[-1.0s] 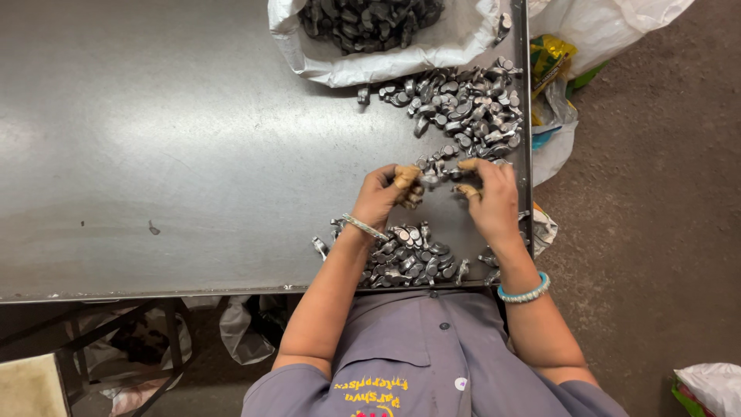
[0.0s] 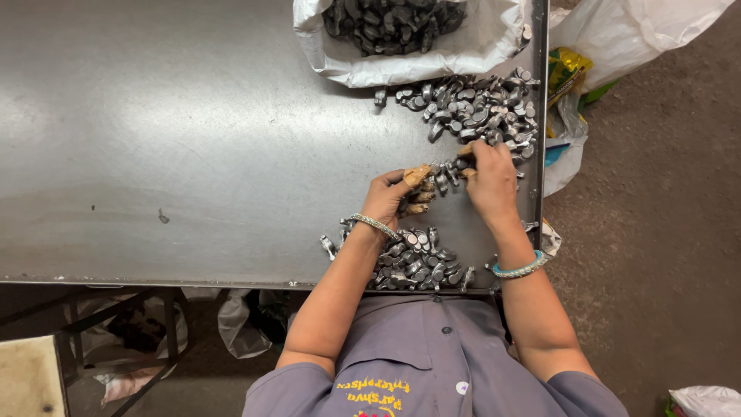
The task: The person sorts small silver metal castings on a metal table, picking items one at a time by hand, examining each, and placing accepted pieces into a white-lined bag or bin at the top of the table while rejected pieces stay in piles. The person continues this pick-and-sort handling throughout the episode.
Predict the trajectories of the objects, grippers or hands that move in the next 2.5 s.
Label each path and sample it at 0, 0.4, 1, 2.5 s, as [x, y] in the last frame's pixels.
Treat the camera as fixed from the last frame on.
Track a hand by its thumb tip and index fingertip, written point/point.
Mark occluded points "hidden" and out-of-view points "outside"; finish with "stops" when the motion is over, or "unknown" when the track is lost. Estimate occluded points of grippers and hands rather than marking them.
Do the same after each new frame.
small silver metal casting: [462, 166] [452, 187] [456, 194] [441, 191]
left hand: [417, 174]/[423, 174] [427, 169]/[440, 179] [422, 174]/[426, 165] [422, 177]/[436, 183]
right hand: [473, 171]/[469, 153] [467, 194]/[461, 176] [462, 203]/[466, 179] [455, 197]/[451, 181]

